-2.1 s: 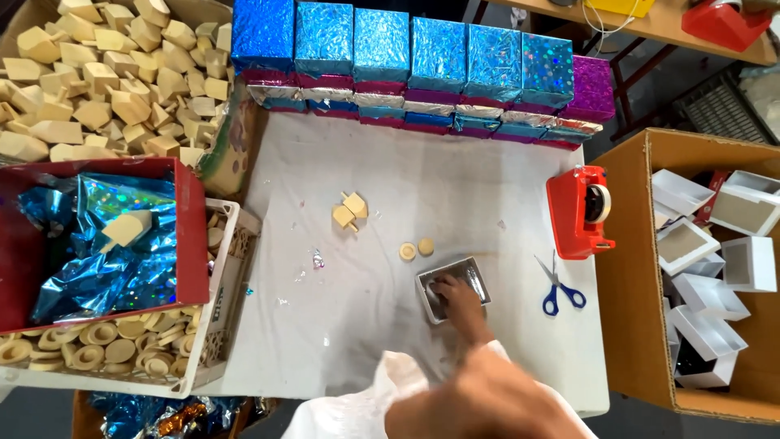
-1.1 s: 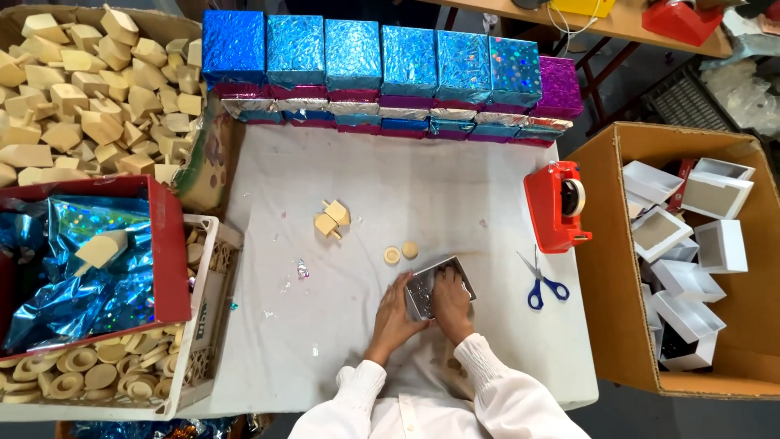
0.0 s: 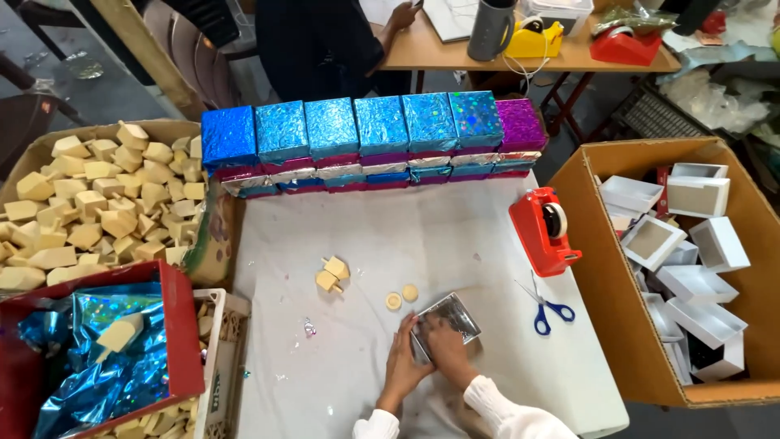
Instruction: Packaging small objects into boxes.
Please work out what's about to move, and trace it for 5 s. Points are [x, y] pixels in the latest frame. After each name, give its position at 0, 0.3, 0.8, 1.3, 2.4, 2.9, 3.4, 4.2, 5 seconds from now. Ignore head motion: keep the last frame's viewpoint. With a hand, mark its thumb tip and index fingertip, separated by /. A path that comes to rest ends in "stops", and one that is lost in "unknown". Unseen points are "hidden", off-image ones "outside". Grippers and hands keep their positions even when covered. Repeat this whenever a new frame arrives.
white cloth: hidden hidden hidden hidden hidden hidden hidden [439, 345] [476, 342]
left hand: [439, 365]/[414, 317] [442, 367]/[414, 316] [441, 366]/[415, 317] [443, 365]/[416, 317] [442, 366]/[414, 317] [442, 366]/[417, 319] [442, 367]/[416, 320] [441, 366]/[415, 318] [388, 315]/[386, 304]
right hand: [433, 340]/[426, 330] [444, 350]/[433, 349] [436, 352]/[429, 348] [453, 329]/[447, 310] [453, 338]/[450, 337] [436, 337]/[423, 326] [451, 329]/[448, 314] [438, 337]/[434, 332] [479, 333]/[473, 322]

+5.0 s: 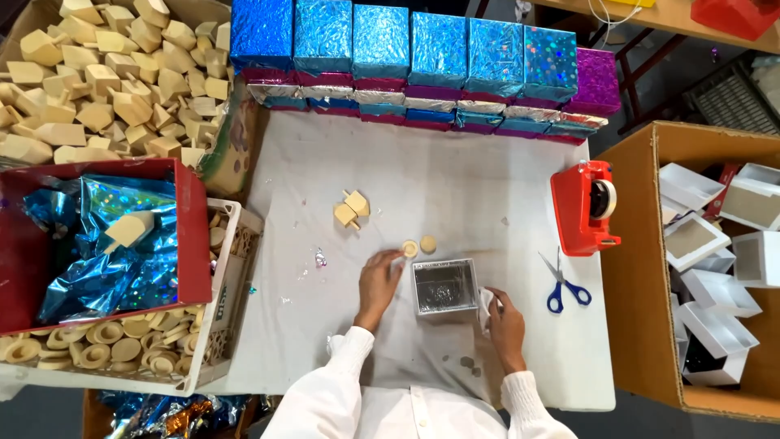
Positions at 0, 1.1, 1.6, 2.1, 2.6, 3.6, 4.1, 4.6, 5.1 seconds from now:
white cloth: [486, 307] [502, 308] [500, 308] [501, 307] [500, 308] [499, 307] [501, 306] [498, 310] [491, 316]
wooden spinning top: [345, 215] [428, 276] [426, 285] [425, 279] stops
wooden spinning top: [357, 204] [357, 204] [357, 204] [357, 204] [363, 202] [462, 283] stops
left hand: [402, 265]/[401, 253] [434, 290]/[426, 259] [430, 296]/[429, 268] [424, 276]/[411, 252] [366, 212]/[356, 185] [468, 303]/[456, 251] [470, 302]/[465, 254] [421, 293]/[412, 276] [437, 297]/[439, 276]
right hand: [492, 299]/[487, 286] [511, 299]/[511, 294] [508, 300]/[508, 295] [509, 300]/[508, 295] [508, 299]/[508, 295] [510, 297]/[509, 294] [508, 298]/[508, 294] [505, 297]/[500, 288] [501, 302]/[494, 293]

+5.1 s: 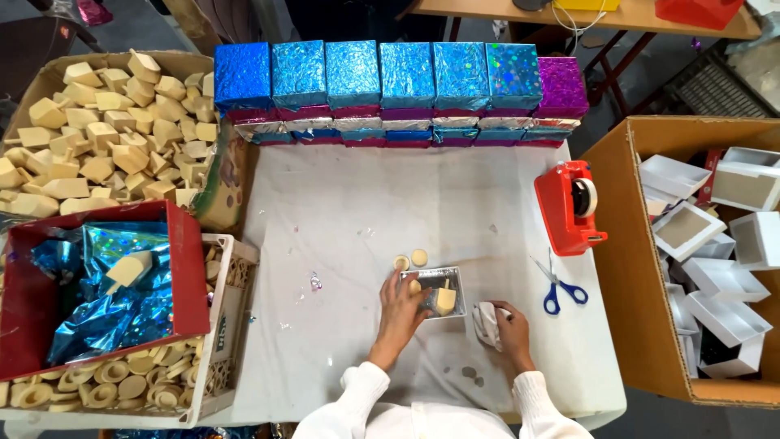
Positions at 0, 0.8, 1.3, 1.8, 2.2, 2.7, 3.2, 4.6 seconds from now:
white cloth: [486, 324] [480, 319] [497, 306] [492, 313] stops
round wooden disc: [401, 262] [401, 262] [401, 262] [398, 268] [414, 271] [430, 287] [427, 282] [428, 281]
left hand: [427, 309]/[427, 288] [434, 300]/[425, 273] [384, 277]/[385, 259] [393, 275]/[400, 262] [411, 281]/[399, 253] [430, 297]/[429, 264] [425, 291]/[426, 261] [409, 260]/[421, 246]
right hand: [495, 309]/[487, 301] [489, 305]/[486, 298] [508, 297]/[502, 288] [503, 309]/[499, 302] stops

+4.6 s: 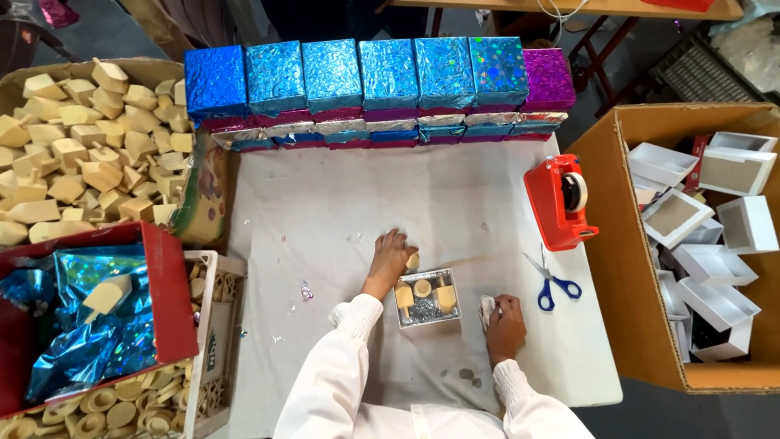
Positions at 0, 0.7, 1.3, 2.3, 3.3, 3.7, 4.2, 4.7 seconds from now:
round wooden disc: [412, 260] [429, 290] [430, 306] stops
left hand: [404, 264]/[416, 249] [426, 297]/[431, 278] [420, 308]/[435, 293] [433, 315]/[424, 308] [432, 308]/[421, 284] [440, 322]/[430, 306] [419, 343]/[417, 333] [388, 397]/[383, 398]

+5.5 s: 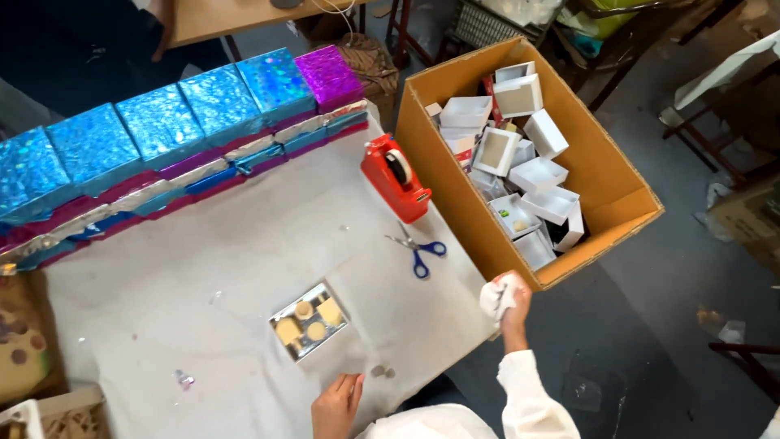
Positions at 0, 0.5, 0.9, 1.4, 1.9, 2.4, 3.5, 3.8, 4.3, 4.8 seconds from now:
white cloth: [497, 298] [526, 232] [483, 215] [478, 232] [483, 225] [535, 212] [504, 200] [422, 242] [364, 279] [353, 288]
cream patterned box lid: hidden hidden [466, 198] [466, 198] [470, 202] [508, 196] [467, 155] [365, 240] [306, 312] [300, 326]
left hand: [361, 379]/[358, 378] [390, 348]/[385, 348] [378, 359]/[374, 360] [376, 362]/[371, 361] [380, 354]/[377, 354] [375, 354]/[372, 354] [366, 375]/[365, 375] [348, 393]/[346, 393] [290, 437]/[289, 438] [276, 410]/[276, 412]
right hand: [516, 279]/[500, 282] [524, 209]/[528, 209] [481, 199]/[480, 195] [469, 220]/[476, 213] [474, 208]/[478, 212] [529, 193]/[540, 193] [503, 173]/[499, 174] [411, 222]/[409, 224] [341, 271]/[342, 272] [330, 283]/[334, 282]

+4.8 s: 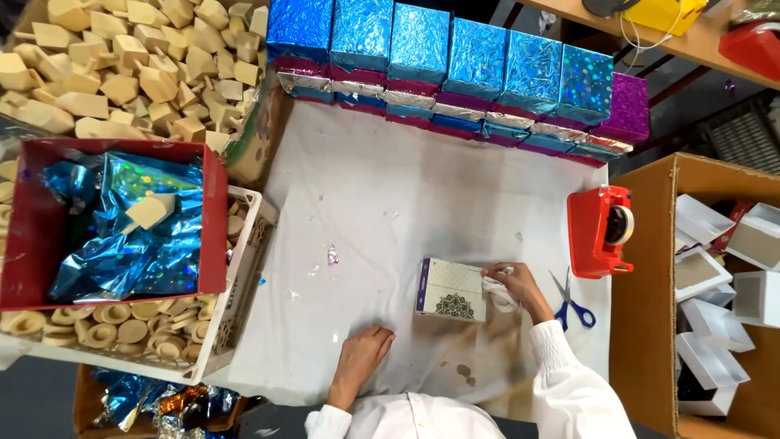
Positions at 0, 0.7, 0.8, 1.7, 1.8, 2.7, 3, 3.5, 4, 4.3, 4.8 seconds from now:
white cloth: [500, 290] [495, 283] [495, 279] [463, 265] [458, 266] [433, 298] [442, 305] [450, 307] [452, 302] [454, 298] [450, 282]
left hand: [392, 336]/[388, 336] [429, 310]/[421, 296] [428, 311]/[422, 297] [444, 315]/[423, 268] [444, 316]/[423, 270] [431, 312]/[421, 277] [430, 310]/[416, 274] [432, 309]/[416, 276] [437, 308]/[419, 274] [438, 301]/[422, 270] [429, 292]/[413, 263]
right hand: [485, 272]/[485, 273] [481, 269]/[488, 268] [481, 269]/[487, 268] [460, 271]/[466, 258] [457, 279]/[462, 261] [439, 314]/[432, 288] [451, 315]/[441, 290] [454, 315]/[449, 297] [454, 318]/[452, 297] [457, 312]/[456, 289] [454, 298]/[450, 277]

